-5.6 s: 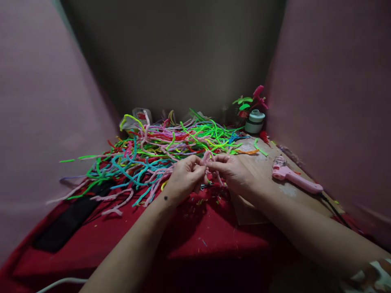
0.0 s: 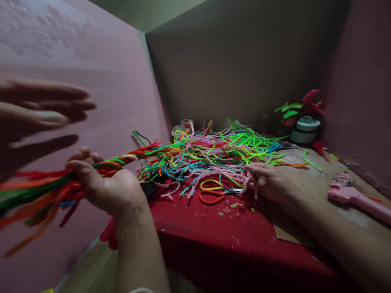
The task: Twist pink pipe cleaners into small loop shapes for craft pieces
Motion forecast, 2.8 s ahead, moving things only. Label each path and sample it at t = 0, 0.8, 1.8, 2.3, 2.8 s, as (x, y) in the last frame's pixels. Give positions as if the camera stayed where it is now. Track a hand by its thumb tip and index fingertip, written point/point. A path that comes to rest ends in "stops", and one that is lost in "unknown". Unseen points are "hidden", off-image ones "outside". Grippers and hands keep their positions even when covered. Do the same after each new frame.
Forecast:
bundle of orange, red and green pipe cleaners: (101, 169) (142, 146) (154, 159) stops
left hand: (65, 158)/(78, 156) (141, 142)/(141, 143) (166, 154)/(167, 152) unknown

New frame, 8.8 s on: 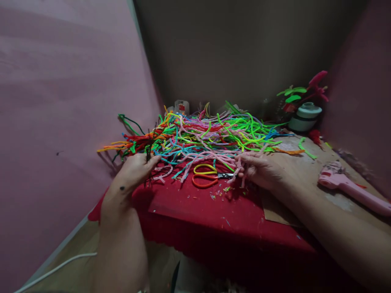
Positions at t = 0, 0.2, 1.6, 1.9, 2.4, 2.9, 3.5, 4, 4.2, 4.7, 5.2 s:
small twisted pink pipe cleaner piece: (239, 168) (238, 169) (238, 168) (238, 168) (239, 168) (244, 162) (236, 149) (237, 153) (236, 154) (236, 154) (241, 161)
bunch of thin dark green wire stems: (148, 157) hidden hidden hidden hidden (168, 173) stops
left hand: (162, 157)/(153, 167) (174, 172)/(172, 175) (174, 165)/(170, 161) (177, 165)/(172, 162) (179, 155)/(180, 158) (247, 159)/(241, 163) (238, 149)/(234, 154) (240, 153)/(233, 158) (237, 154)/(232, 157) (233, 154)/(236, 156) (239, 160)/(241, 162)
right hand: (240, 158)/(243, 162) (241, 159)/(243, 163) (241, 158)/(242, 161) (241, 157)/(240, 161) (241, 157)/(241, 161) (244, 152)/(242, 151) (242, 152)/(240, 157) (244, 151)/(245, 153) (242, 155)/(241, 155) (240, 153)/(238, 156) (243, 152)/(242, 149)

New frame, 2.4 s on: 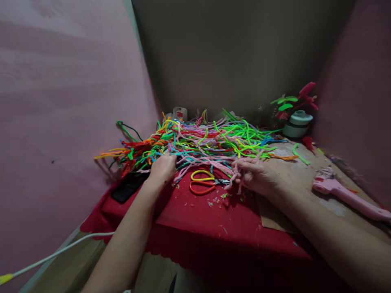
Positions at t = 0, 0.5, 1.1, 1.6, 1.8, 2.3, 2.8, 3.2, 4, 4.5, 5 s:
small twisted pink pipe cleaner piece: (235, 174) (240, 169) (232, 156) (233, 160) (232, 161) (233, 160) (237, 167) (236, 166) (234, 167) stops
left hand: (176, 162)/(178, 164) (243, 165)/(237, 170) (233, 155)/(230, 160) (236, 160)/(229, 164) (233, 161)/(228, 164) (229, 160)/(232, 162) (235, 166)/(237, 168) (234, 172)/(236, 171) (234, 162)/(235, 160) (234, 160)/(232, 158) (235, 161)/(230, 167)
right hand: (237, 163)/(237, 168) (240, 158)/(237, 157) (238, 158)/(236, 163) (239, 157)/(241, 159) (238, 161)/(237, 161) (236, 160)/(234, 162) (238, 158)/(238, 155) (239, 157)/(240, 161) (233, 163)/(233, 166) (231, 167)/(227, 174) (227, 172)/(233, 182)

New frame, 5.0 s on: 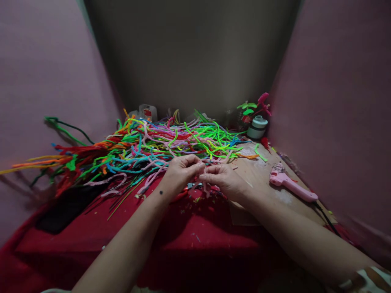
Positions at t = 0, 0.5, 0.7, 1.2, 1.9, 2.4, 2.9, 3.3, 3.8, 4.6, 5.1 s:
small twisted pink pipe cleaner piece: (203, 173) (205, 175) (204, 176) (205, 175) (208, 169) (218, 161) (218, 162) (210, 162) (204, 167) (204, 172) (203, 173)
left hand: (207, 166)/(202, 172) (206, 168)/(204, 170) (206, 166)/(203, 172) (208, 169)/(204, 176) (201, 172)/(200, 177) (214, 169)/(213, 175) (222, 171)/(218, 176) (205, 162)/(202, 162) (206, 162)/(206, 162) (207, 164)/(203, 167) (203, 162)/(206, 165)
right hand: (199, 178)/(205, 188) (200, 177)/(208, 187) (200, 178)/(206, 186) (200, 177)/(208, 185) (203, 168)/(210, 179) (213, 155)/(215, 165) (214, 156)/(216, 163) (207, 156)/(214, 166) (201, 169)/(206, 177) (201, 175)/(207, 182) (203, 174)/(209, 181)

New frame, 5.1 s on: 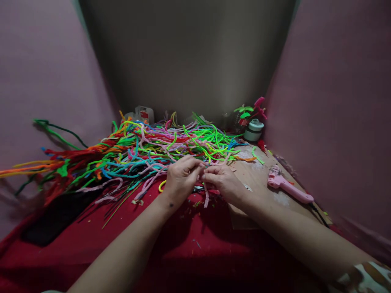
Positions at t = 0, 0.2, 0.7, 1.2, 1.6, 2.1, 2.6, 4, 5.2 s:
small twisted pink pipe cleaner piece: (203, 177) (202, 172) (208, 172) (206, 174) (206, 169) stops
left hand: (203, 165)/(206, 169) (201, 158)/(203, 165) (204, 159)/(206, 160) (203, 161)/(204, 166) (212, 169)/(211, 170) (210, 166)/(210, 170) (210, 167)/(209, 171) (210, 167)/(206, 171) (215, 171)/(210, 166)
right hand: (203, 178)/(209, 185) (201, 172)/(207, 178) (207, 175)/(215, 185) (205, 172)/(211, 180) (209, 169)/(210, 177) (210, 169)/(206, 175) (211, 170)/(212, 179) (205, 168)/(211, 178) (212, 164)/(213, 168)

